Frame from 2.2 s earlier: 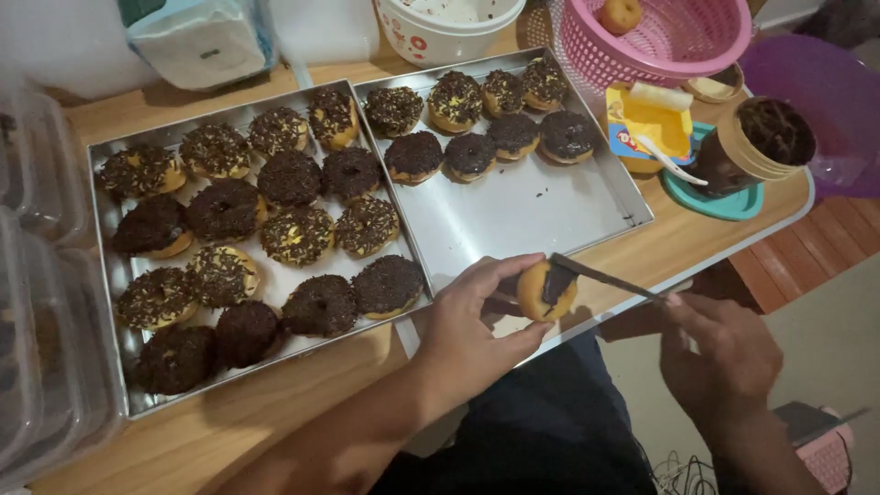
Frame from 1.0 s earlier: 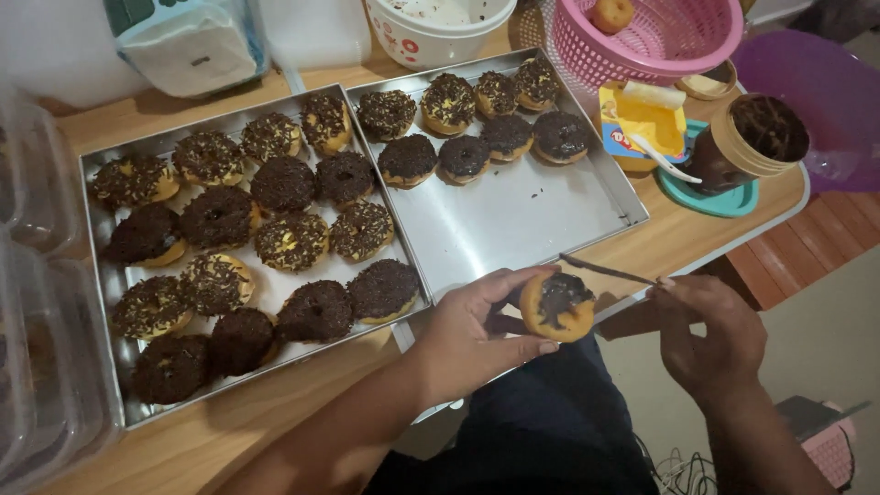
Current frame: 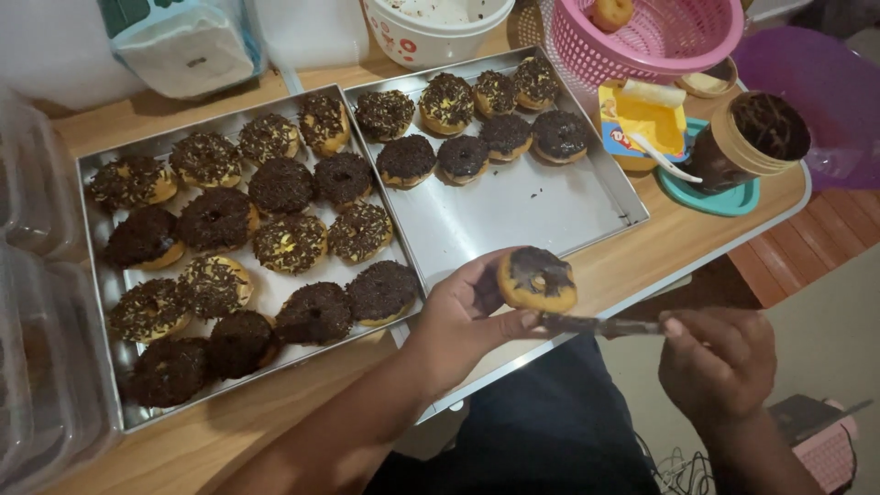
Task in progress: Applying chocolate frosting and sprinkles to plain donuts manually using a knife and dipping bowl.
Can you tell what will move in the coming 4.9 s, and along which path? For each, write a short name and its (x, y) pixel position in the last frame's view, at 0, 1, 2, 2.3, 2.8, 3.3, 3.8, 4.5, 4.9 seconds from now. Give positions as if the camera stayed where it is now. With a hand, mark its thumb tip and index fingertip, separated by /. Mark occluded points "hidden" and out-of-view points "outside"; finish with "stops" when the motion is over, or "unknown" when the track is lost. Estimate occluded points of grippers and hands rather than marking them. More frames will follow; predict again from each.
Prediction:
chocolate-frosted donut: (536, 281) (511, 273) (513, 276) (514, 277) (519, 277) (520, 285) (530, 294) (541, 300) (531, 297)
chocolate-coated knife: (612, 327) (606, 306) (538, 276) (527, 281) (567, 273) (597, 289) (596, 273) (607, 281) (594, 286)
left hand: (538, 323)/(528, 259) (525, 304)/(490, 263) (530, 306)/(493, 265) (529, 307)/(488, 267) (534, 314)/(502, 264) (537, 318)/(501, 267) (543, 338)/(507, 272) (553, 345)/(524, 273) (524, 326)/(515, 274)
right hand: (678, 319)/(673, 325) (648, 314)/(660, 310) (552, 325)/(570, 299) (546, 326)/(561, 300) (598, 313)/(618, 299) (635, 290)/(644, 299) (640, 301)/(641, 289) (646, 299)/(653, 293) (635, 306)/(639, 296)

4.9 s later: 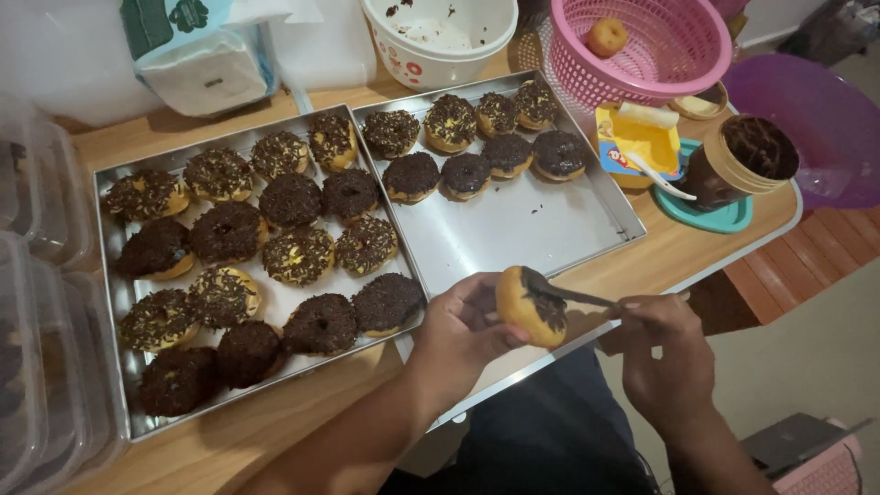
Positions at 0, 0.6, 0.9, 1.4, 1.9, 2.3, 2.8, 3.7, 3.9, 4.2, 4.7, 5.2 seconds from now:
chocolate-coated knife: (591, 298) (592, 318) (588, 302) (592, 319) (678, 255) (734, 213) (792, 169) (815, 176) (809, 179) (810, 179) (810, 182) (811, 189)
left hand: (524, 334)/(515, 286) (509, 320)/(514, 285) (526, 329)/(521, 301) (534, 327)/(525, 295) (530, 327)/(520, 290) (532, 328)/(518, 291) (533, 328)/(521, 291) (534, 327)/(523, 290) (539, 330)/(526, 286) (541, 331)/(525, 284) stops
right hand: (631, 317)/(635, 308) (612, 324)/(624, 318) (622, 310)/(626, 309) (634, 315)/(635, 317) (838, 248)/(852, 246) outside/(860, 176) (823, 166)/(798, 179) (862, 189)/(855, 210) (840, 199)/(836, 218) (845, 199)/(844, 222) (840, 201)/(858, 206) (844, 204)/(819, 230)

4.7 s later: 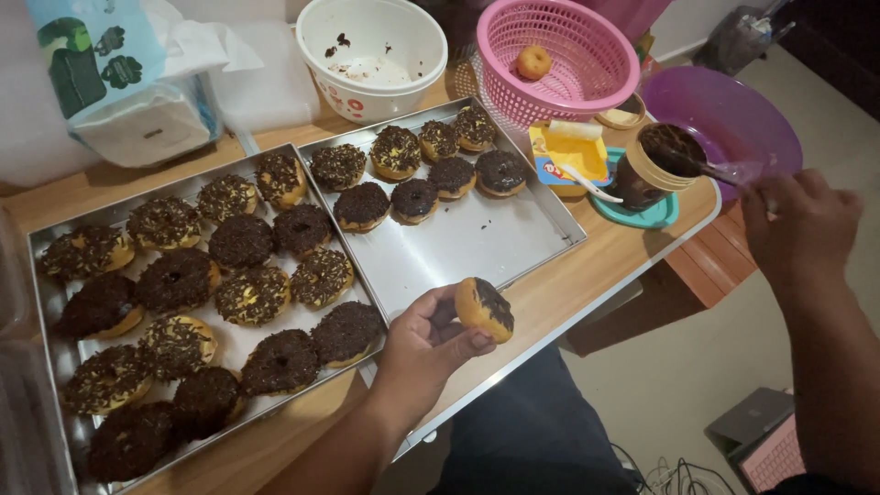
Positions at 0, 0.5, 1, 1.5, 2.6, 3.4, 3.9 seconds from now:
chocolate-frosted donut: (484, 309) (485, 307) (485, 306) (490, 312) (484, 315) (494, 327) (490, 320)
chocolate-coated knife: (718, 173) (718, 179) (715, 180) (573, 286) (551, 303) (543, 293) (547, 290)
left hand: (491, 336)/(476, 291) (493, 336)/(476, 285) (491, 338)/(475, 284) (493, 343)/(478, 289) (484, 347)/(478, 293) (489, 350)/(486, 307) (487, 337)/(486, 306)
right hand: (744, 187)/(759, 190) (746, 190)/(730, 214) (740, 187)/(732, 221) (618, 284)/(612, 306) (611, 310)/(592, 300) (586, 304)/(584, 294) (582, 319)/(577, 309)

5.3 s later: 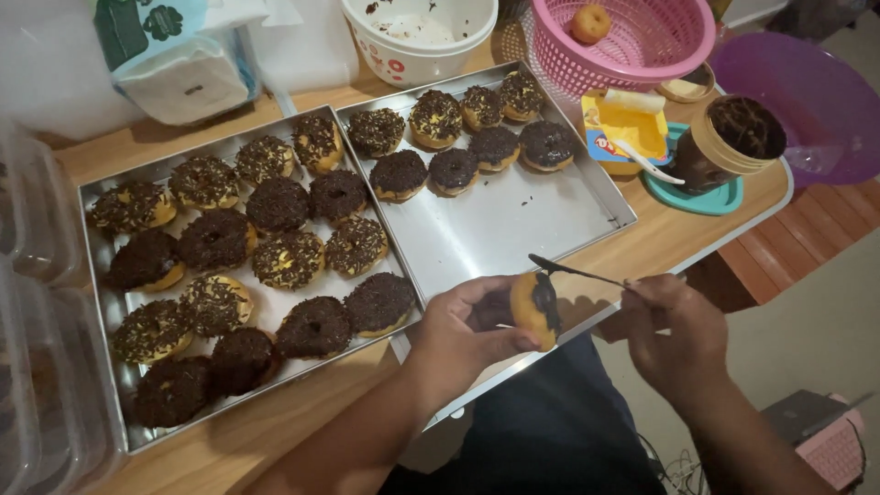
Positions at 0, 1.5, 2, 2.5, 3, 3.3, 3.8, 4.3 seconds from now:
chocolate-frosted donut: (535, 311) (526, 288) (533, 299) (538, 300) (531, 302) stops
chocolate-coated knife: (591, 275) (602, 285) (615, 282) (590, 305) (595, 309) (600, 296) (583, 293) (579, 289)
left hand: (538, 344)/(530, 285) (507, 313)/(520, 272) (520, 329)/(526, 274) (532, 339)/(527, 275) (522, 330)/(517, 277) (516, 332)/(520, 279) (518, 327)/(514, 281) (524, 322)/(521, 289)
right hand: (625, 298)/(634, 291) (634, 279)/(648, 283) (639, 288)/(659, 285) (628, 307)/(633, 303) (627, 310)/(635, 307) (641, 300)/(643, 300) (611, 294)/(612, 279) (600, 304)/(607, 278)

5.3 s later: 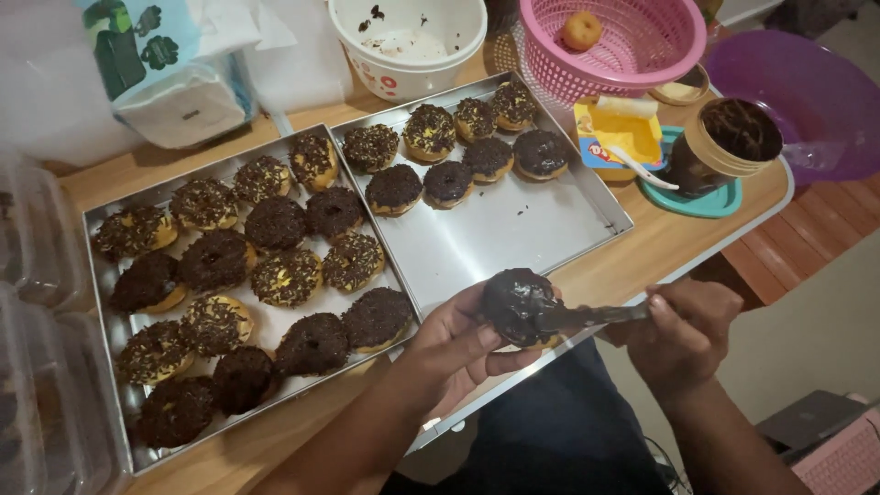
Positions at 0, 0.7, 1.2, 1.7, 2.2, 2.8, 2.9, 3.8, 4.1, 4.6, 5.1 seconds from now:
chocolate-frosted donut: (521, 308) (529, 316) (524, 315) (513, 297) (516, 295) (508, 293) (510, 294) (513, 299) (516, 300) (497, 299) (488, 294)
chocolate-coated knife: (605, 315) (609, 296) (608, 301) (582, 333) (586, 316) (760, 176) (795, 148) (765, 146) (757, 150) stops
white sprinkle bowl with red pattern: (408, 40) (408, 40) (408, 40) (408, 40) (408, 40) (408, 40) (408, 40) (408, 40) (408, 40) (408, 40) outside
left hand: (500, 333)/(523, 283) (504, 345)/(524, 285) (500, 343)/(517, 288) (500, 330)/(498, 276) (501, 331)/(493, 276) (491, 331)/(491, 271) (491, 329)/(490, 271) (493, 327)/(502, 276) (490, 325)/(511, 279) (472, 325)/(496, 275) (460, 319)/(487, 274)
right hand: (608, 318)/(659, 307) (651, 288)/(665, 291) (651, 293)/(665, 297) (650, 325)/(654, 322) (618, 306)/(638, 309) (702, 292)/(699, 273) (791, 215)/(796, 206) (816, 181)/(801, 160) (786, 251)/(851, 218) (439, 86)/(436, 43) (484, 52)/(478, 56)

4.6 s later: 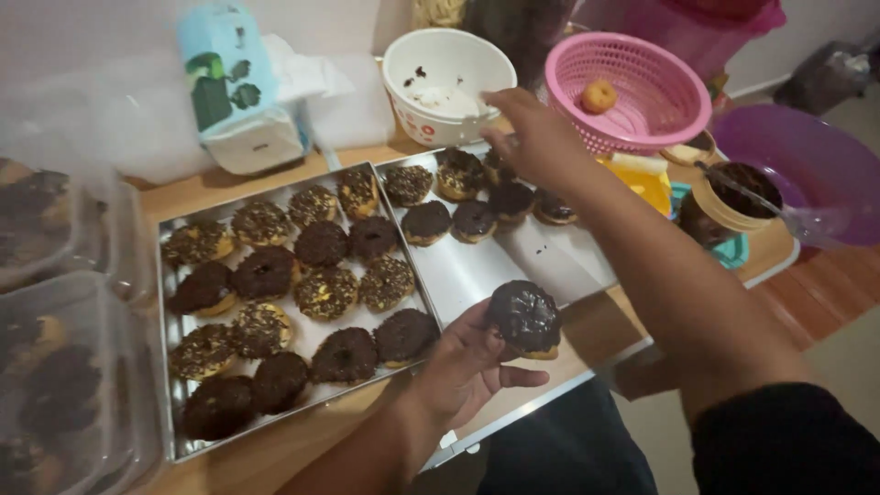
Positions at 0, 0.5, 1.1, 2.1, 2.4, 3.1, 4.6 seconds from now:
chocolate-frosted donut: (524, 319) (516, 314) (394, 260) (361, 266) (370, 271) (343, 264) (463, 313)
white sprinkle bowl with red pattern: (448, 87) (473, 47) (641, 274) (634, 391) (518, 446) (576, 382) (422, 97)
left hand: (502, 339)/(522, 298) (490, 333)/(515, 297) (362, 291)/(405, 250) (325, 292)/(372, 263) (334, 300)/(388, 274) (305, 300)/(368, 267) (431, 330)/(464, 308)
right hand: (481, 134)/(480, 100) (520, 108)/(514, 111) (722, 389)/(698, 351) (758, 471)/(726, 444) outside/(599, 483) (697, 458)/(672, 431) (475, 146)/(471, 94)

